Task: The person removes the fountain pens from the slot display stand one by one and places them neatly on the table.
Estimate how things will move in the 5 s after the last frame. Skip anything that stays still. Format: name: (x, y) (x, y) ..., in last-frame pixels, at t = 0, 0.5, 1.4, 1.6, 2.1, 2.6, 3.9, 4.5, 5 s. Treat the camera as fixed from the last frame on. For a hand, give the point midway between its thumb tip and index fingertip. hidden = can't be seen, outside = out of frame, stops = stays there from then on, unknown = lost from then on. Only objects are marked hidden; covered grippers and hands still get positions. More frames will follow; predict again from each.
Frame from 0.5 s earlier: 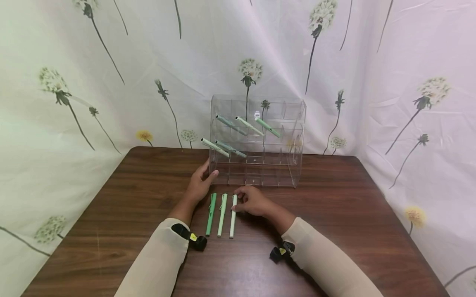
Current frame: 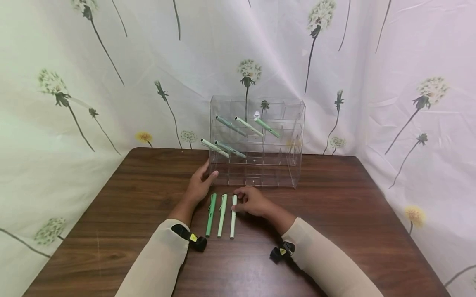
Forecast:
grey-blue fountain pen: (231, 150) (231, 150) (231, 150) (231, 150) (231, 150) (230, 150) (231, 149) (233, 143) (236, 142)
right hand: (223, 201) (225, 196) (223, 177) (224, 167) (223, 150) (219, 147) (217, 147) (220, 140) (221, 138)

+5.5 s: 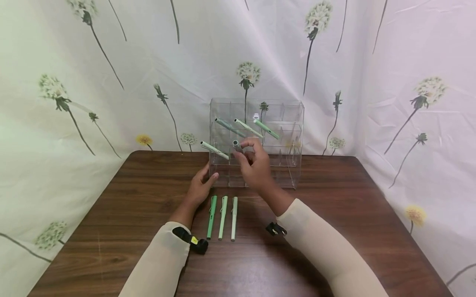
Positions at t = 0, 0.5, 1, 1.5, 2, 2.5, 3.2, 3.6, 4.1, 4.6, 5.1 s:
grey-blue fountain pen: (240, 154) (244, 171) (250, 189) (251, 204) (250, 208) (239, 218) (237, 221) (238, 219) (241, 220) stops
right hand: (227, 150) (234, 156) (236, 171) (236, 187) (237, 193) (238, 201) (232, 203) (230, 204) (231, 205) (233, 204) (227, 202)

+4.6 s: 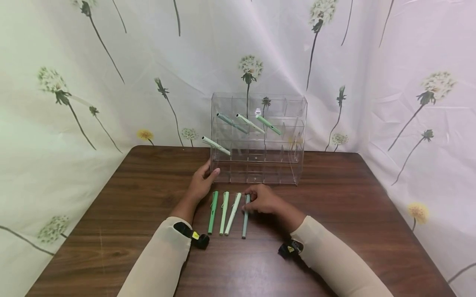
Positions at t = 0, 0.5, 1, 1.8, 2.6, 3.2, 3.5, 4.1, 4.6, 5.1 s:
right hand: (234, 200) (228, 198) (225, 198) (225, 197) (234, 202) (233, 199) (237, 191) (233, 163) (253, 129) (257, 123)

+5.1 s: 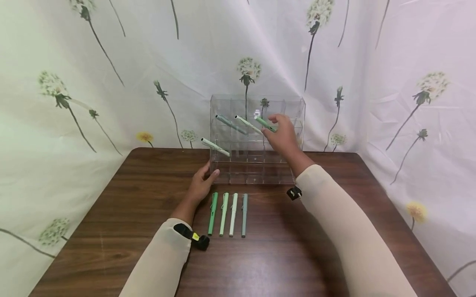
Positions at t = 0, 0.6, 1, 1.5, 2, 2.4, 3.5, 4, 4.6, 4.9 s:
light green fountain pen: (267, 125) (268, 125) (268, 125) (271, 120) (273, 114) (276, 115) (266, 160) (264, 189) (262, 202) (260, 205)
right hand: (256, 124) (252, 124) (255, 124) (258, 117) (260, 110) (266, 108) (253, 144) (249, 172) (249, 187) (248, 190)

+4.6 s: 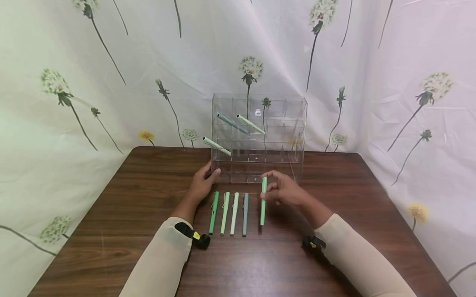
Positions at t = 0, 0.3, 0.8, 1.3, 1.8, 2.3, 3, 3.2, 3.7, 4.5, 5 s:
light green fountain pen: (263, 201) (261, 205) (260, 208) (258, 212) stops
right hand: (251, 186) (249, 190) (249, 194) (247, 198) (246, 201) (245, 201) (245, 201) (245, 201) (245, 201) (248, 198) (253, 189)

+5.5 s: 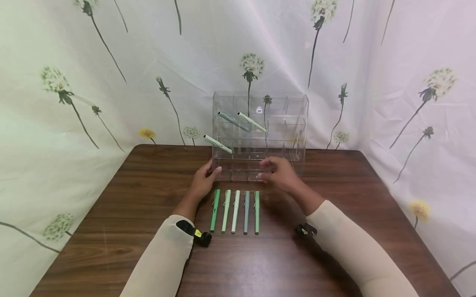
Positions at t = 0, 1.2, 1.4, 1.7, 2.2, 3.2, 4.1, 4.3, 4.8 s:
pale cream-green fountain pen: (252, 121) (252, 121) (252, 121) (252, 121) (252, 122) (262, 106) (272, 122) (272, 134) (273, 160)
right hand: (249, 171) (244, 122) (243, 122) (239, 121) (238, 122) (249, 103) (261, 118) (263, 123) (263, 139)

